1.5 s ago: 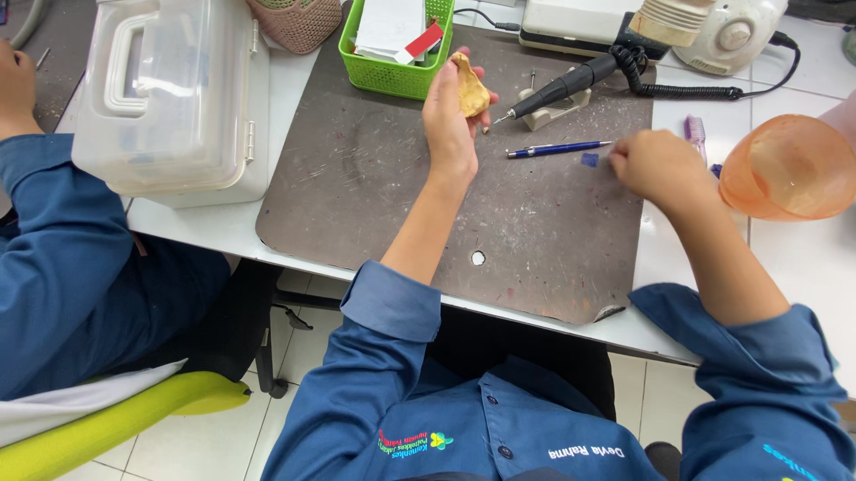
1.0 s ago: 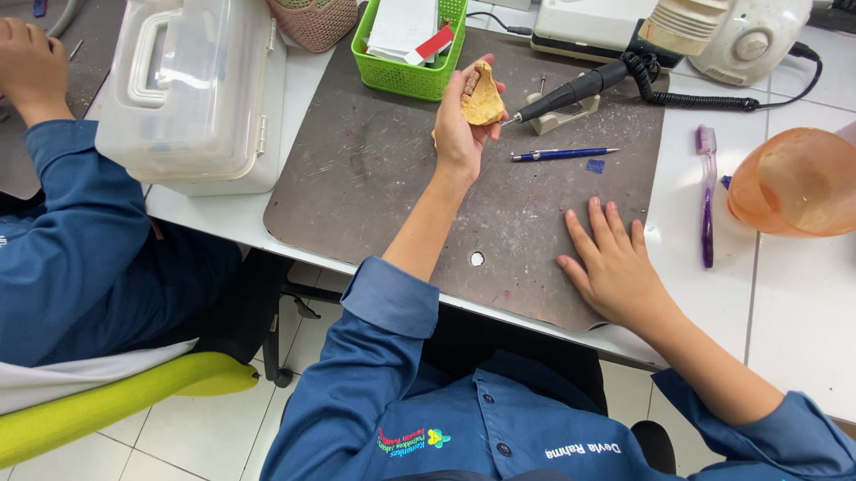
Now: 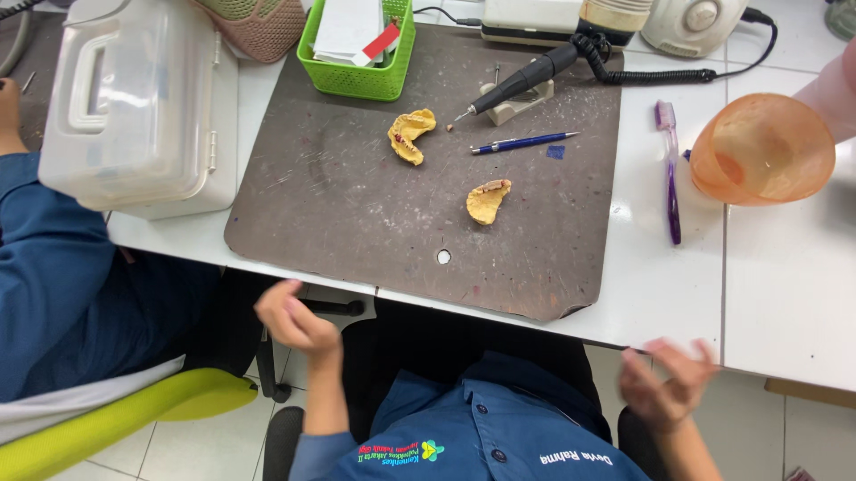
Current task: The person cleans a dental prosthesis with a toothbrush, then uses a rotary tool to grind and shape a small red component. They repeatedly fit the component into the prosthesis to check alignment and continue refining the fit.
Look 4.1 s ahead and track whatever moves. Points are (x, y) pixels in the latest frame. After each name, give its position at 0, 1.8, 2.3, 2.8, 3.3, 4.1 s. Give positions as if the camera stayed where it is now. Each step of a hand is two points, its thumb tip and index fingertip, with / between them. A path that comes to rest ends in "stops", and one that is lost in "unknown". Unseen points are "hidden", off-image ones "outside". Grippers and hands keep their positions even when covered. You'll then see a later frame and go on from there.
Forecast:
left hand: (287, 294)/(292, 277) (409, 65)/(398, 74) (408, 78)/(399, 95) (425, 75)/(426, 74) (424, 76)/(427, 75) (483, 186)/(484, 183)
right hand: (636, 359)/(625, 355) (579, 116)/(579, 123) (581, 119)/(579, 122) (580, 117)/(580, 118) (565, 124)/(564, 119) (564, 168)/(568, 150)

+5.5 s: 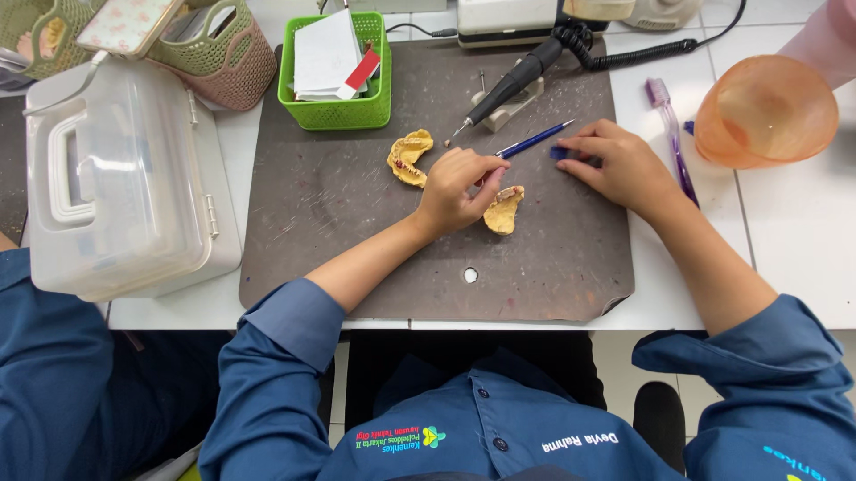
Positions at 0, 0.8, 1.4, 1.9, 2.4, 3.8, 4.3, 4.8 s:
small blue and red articulating paper piece: (558, 154) (558, 152) (554, 158) (545, 176) (535, 196) (506, 195) stops
left hand: (499, 173)/(502, 166) (497, 200)/(500, 193) (487, 201)/(491, 195) (488, 194)/(490, 187) (498, 204)/(502, 194) (498, 221)/(497, 208) (502, 217)/(497, 207) (504, 216)/(499, 207)
right hand: (563, 167)/(560, 147) (565, 150)/(571, 147) (557, 168)/(559, 158) (559, 167)/(559, 159) (551, 187)/(534, 194) (520, 212)/(523, 203) (518, 212)/(514, 198) (516, 213)/(514, 199)

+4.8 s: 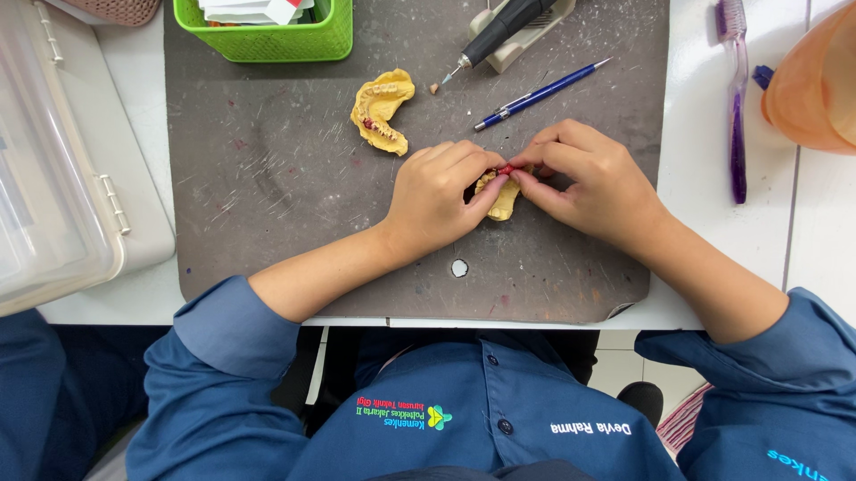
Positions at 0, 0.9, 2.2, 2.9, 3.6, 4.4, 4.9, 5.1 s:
yellow horseshoe dental cast with red marks: (381, 111) (381, 111) (576, 101) (530, 191) (522, 189) (515, 198) (514, 188) (513, 189)
left hand: (504, 180)/(498, 170) (502, 182)/(496, 171) (511, 178)/(506, 170) (502, 185)/(502, 174) (498, 217)/(517, 163) (497, 212)/(518, 163) (505, 208)/(518, 159) (507, 210)/(517, 161)
right hand: (519, 178)/(518, 160) (526, 157)/(520, 118) (595, 81)/(557, 66) (508, 200)/(545, 164) (508, 200)/(539, 166) (497, 208)/(528, 186) (524, 213)/(531, 171) (526, 217)/(527, 174)

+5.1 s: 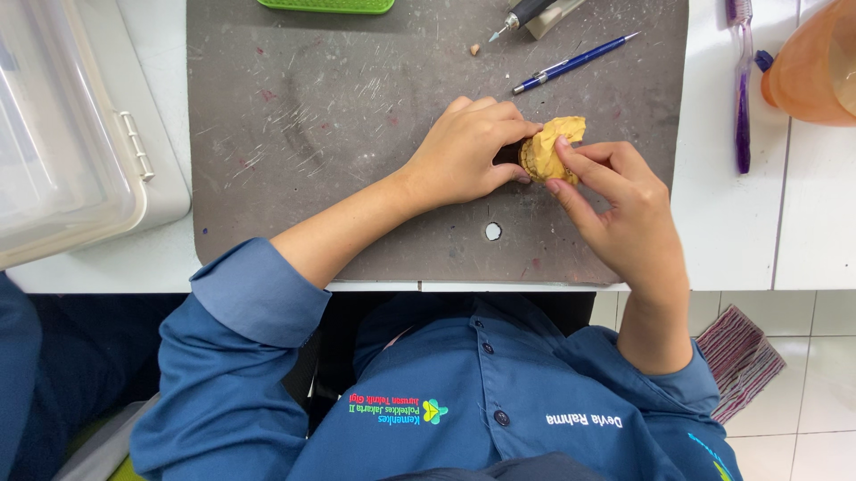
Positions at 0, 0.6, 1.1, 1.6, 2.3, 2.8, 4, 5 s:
yellow dental cast with prosthesis: (528, 160) (530, 165) (530, 171) (531, 178) (543, 151) (539, 155) (527, 170) (522, 163)
yellow horseshoe dental cast with red marks: (554, 148) (550, 154) (552, 164) (551, 176) (546, 173) (543, 176) (532, 191) (522, 184)
small blue and red articulating paper piece: hidden hidden hidden hidden (563, 158) (561, 161) (546, 172) (542, 168)
left hand: (526, 182)/(539, 133) (523, 184)/(535, 142) (518, 189)/(540, 143) (516, 187)/(549, 150) (527, 199)/(545, 111) (527, 200)/(542, 112) (532, 221)/(544, 112) (524, 197)/(544, 137)
right hand: (552, 184)/(558, 141) (549, 174)/(557, 155) (547, 182)/(541, 118) (550, 198)/(540, 149) (534, 177)/(554, 119) (533, 186)/(546, 126) (536, 215)/(530, 138) (565, 187)/(558, 166)

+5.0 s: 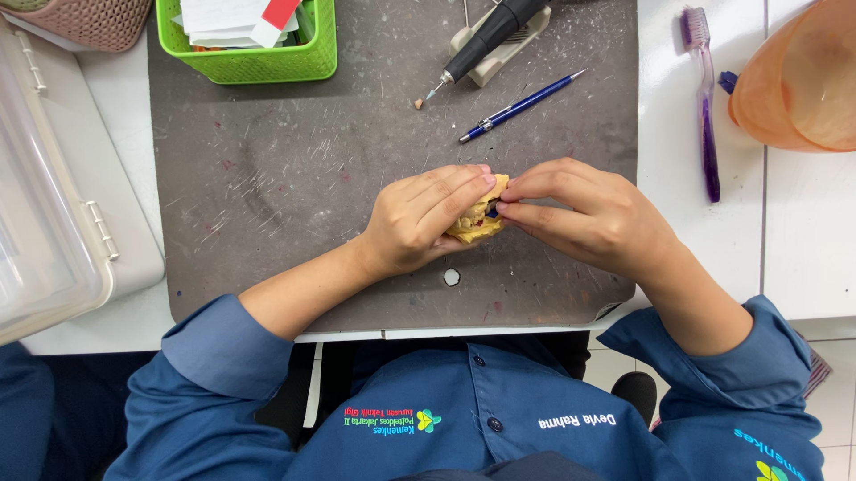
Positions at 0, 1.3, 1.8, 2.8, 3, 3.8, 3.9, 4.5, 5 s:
yellow dental cast with prosthesis: (476, 203) (472, 204) (472, 206) (469, 191) (460, 183) (444, 149) (441, 146) (407, 152) (501, 242)
yellow horseshoe dental cast with red marks: (477, 224) (474, 225) (475, 225) (484, 213) (475, 205) (473, 205) (474, 203) (439, 179) (379, 127)
small blue and red articulating paper piece: (492, 210) (490, 209) (503, 184) (530, 132) (516, 143) (472, 177) stops
left hand: (485, 234)/(490, 179) (482, 229)/(486, 178) (482, 230)/(489, 175) (488, 228)/(478, 164) (492, 223)/(463, 160) (426, 139)/(443, 120) (407, 130)/(437, 114) (413, 150)/(410, 118) (499, 253)/(514, 233)
right hand: (521, 225)/(507, 208) (517, 229)/(507, 211) (506, 218)/(498, 205) (567, 138)/(581, 126) (545, 156)/(528, 146) (494, 211)/(479, 185) (496, 208)/(480, 180) (464, 178)/(468, 142) (556, 48)/(538, 62)

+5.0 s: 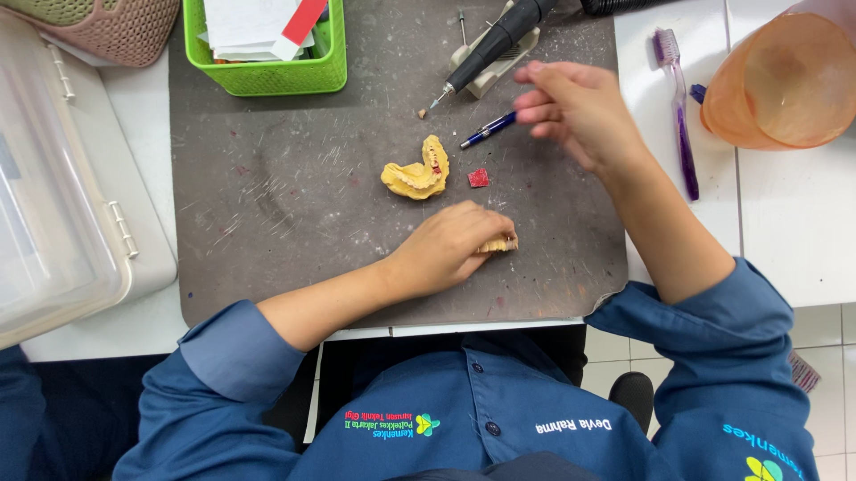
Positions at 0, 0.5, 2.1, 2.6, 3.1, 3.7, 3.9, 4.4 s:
yellow dental cast with prosthesis: (496, 242) (483, 204) (470, 193) (470, 190) (468, 188) (468, 185) (466, 190) (464, 200)
black rotary handpiece: (500, 40) (546, 42) hidden hidden outside (635, 202) (625, 200) (601, 201)
left hand: (495, 253)/(508, 233) (479, 202)/(481, 183) (469, 192)/(471, 174) (468, 187)/(471, 171) (469, 188)/(466, 170) (465, 182)/(470, 160) (466, 189)/(466, 173) (463, 183)/(468, 156)
right hand: (540, 66)/(524, 79) (542, 34)/(529, 58) unknown

